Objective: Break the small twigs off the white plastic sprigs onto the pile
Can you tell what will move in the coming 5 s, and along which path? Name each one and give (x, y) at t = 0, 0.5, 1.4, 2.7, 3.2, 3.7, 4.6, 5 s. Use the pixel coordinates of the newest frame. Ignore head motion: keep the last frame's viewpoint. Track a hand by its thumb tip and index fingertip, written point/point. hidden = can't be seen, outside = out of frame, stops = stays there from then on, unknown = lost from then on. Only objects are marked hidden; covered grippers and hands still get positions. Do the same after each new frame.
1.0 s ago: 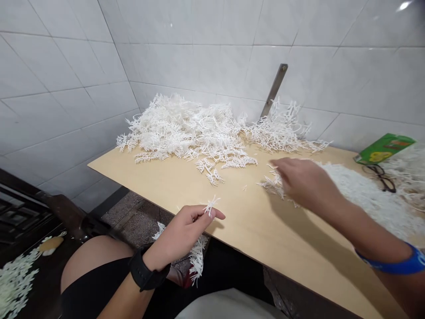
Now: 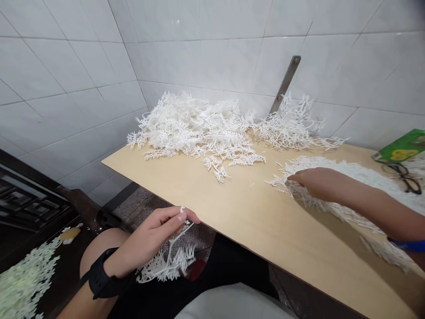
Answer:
white plastic sprig with forked stem: (169, 257) (180, 253) (189, 242) (253, 206) (212, 247) (133, 185) (171, 169) (171, 169)
bushy white plastic sprig: hidden hidden hidden (344, 221) hidden hidden (240, 180) (235, 194)
left hand: (191, 214)/(198, 225) (188, 199)/(194, 191) (148, 182)/(151, 193) (289, 120)/(294, 132) (224, 276)/(197, 288) (154, 156)/(149, 168) (204, 154)/(207, 148) (225, 181)/(224, 165)
right hand: (307, 180)/(290, 182) (246, 202)/(237, 184) (190, 240)/(205, 257) (308, 183)/(305, 206) (324, 242)/(329, 263) (315, 182)/(322, 192) (248, 163)/(232, 168) (244, 187)/(221, 184)

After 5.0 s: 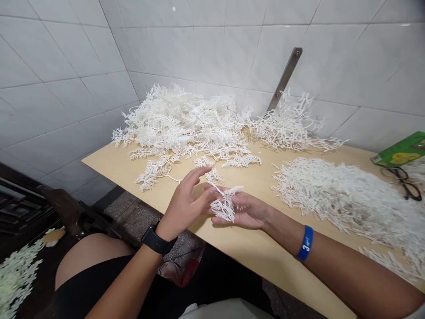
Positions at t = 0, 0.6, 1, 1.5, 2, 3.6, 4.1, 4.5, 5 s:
bushy white plastic sprig: (224, 204) (215, 205) (207, 197) (213, 193) (209, 193) (206, 192) (207, 195) (206, 191) (207, 191)
left hand: (214, 189)/(213, 169) (206, 197)/(208, 196) (225, 209)/(225, 193) (222, 185)/(234, 185) unknown
right hand: (233, 197)/(210, 190) (219, 224)/(206, 215) (213, 208)/(208, 203) (213, 205)/(217, 214) (216, 201)/(218, 219) (219, 201)/(228, 222) (219, 195)/(222, 206) (217, 201)/(219, 200) (220, 195)/(220, 205)

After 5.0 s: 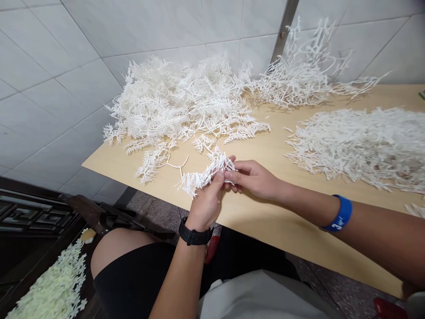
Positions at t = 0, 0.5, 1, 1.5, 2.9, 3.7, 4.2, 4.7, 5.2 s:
bushy white plastic sprig: (209, 172) (210, 175) (210, 169) (211, 168) (208, 173) (199, 172) (197, 169) (209, 172) (209, 172)
left hand: (228, 168)/(234, 158) (225, 169)/(232, 163) (227, 171)/(225, 165) (229, 169)/(223, 168) (227, 170)/(222, 165) (218, 169)/(218, 171) (214, 164)/(211, 166) (224, 170)/(223, 163) (224, 173)/(224, 165)
right hand: (224, 174)/(227, 185) (223, 180)/(234, 192) (227, 171)/(239, 181) (232, 162)/(239, 172) (230, 167)/(235, 180) (226, 170)/(230, 177) (238, 167)/(226, 170) (226, 170)/(231, 178) (225, 170)/(233, 178)

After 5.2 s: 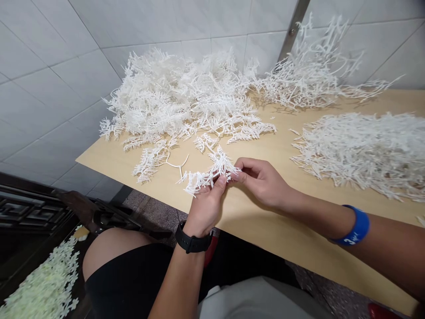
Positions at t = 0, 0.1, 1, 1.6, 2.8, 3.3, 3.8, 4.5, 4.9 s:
bushy white plastic sprig: (211, 174) (211, 174) (213, 175) (215, 176) (212, 175) (207, 177) (192, 178) (203, 173) (215, 186)
left hand: (227, 176)/(227, 167) (227, 176)/(225, 165) (232, 173)/(231, 169) (236, 175)/(237, 182) (225, 171)/(228, 171) unknown
right hand: (229, 173)/(236, 181) (228, 173)/(237, 182) (232, 170)/(233, 174) (236, 174)/(233, 175) (229, 177)/(234, 192) (229, 187)/(237, 205) (228, 209)/(248, 221) (235, 171)/(233, 177) (232, 182)/(240, 197)

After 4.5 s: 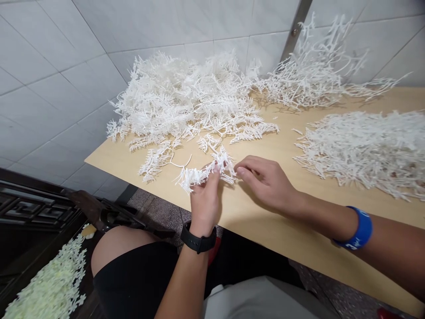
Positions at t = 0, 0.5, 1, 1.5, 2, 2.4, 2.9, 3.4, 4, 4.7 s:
bushy white plastic sprig: (207, 172) (218, 184) (208, 184) (195, 180) (205, 184) (209, 183) (190, 181) (208, 183) (207, 183) (163, 174)
left hand: (217, 168)/(222, 165) (241, 173)/(244, 162) (223, 170)/(235, 178) (209, 165)/(226, 162) (224, 170)/(240, 171) (224, 167)/(233, 178) (202, 163)/(222, 158) (230, 171)/(249, 165) (227, 171)/(240, 181) (178, 157)/(195, 161)
right hand: (237, 170)/(236, 176) (235, 180)/(243, 195) (231, 195)/(255, 204) (243, 175)/(228, 176) (230, 185)/(237, 201) (234, 193)/(254, 204) (245, 175)/(230, 177) (233, 188)/(238, 201) (233, 196)/(245, 213) (246, 180)/(226, 177)

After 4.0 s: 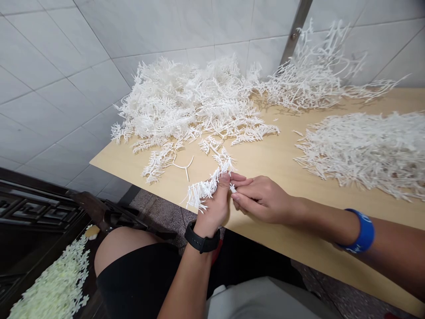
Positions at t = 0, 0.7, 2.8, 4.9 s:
bushy white plastic sprig: (210, 183) (167, 175) (202, 183) (193, 180)
left hand: (229, 172)/(242, 182) (181, 159)/(197, 162) (216, 183)/(223, 173) (211, 182)/(224, 183)
right hand: (235, 196)/(247, 213) (248, 181)/(228, 178) (230, 182)/(225, 187) (237, 237)/(229, 212)

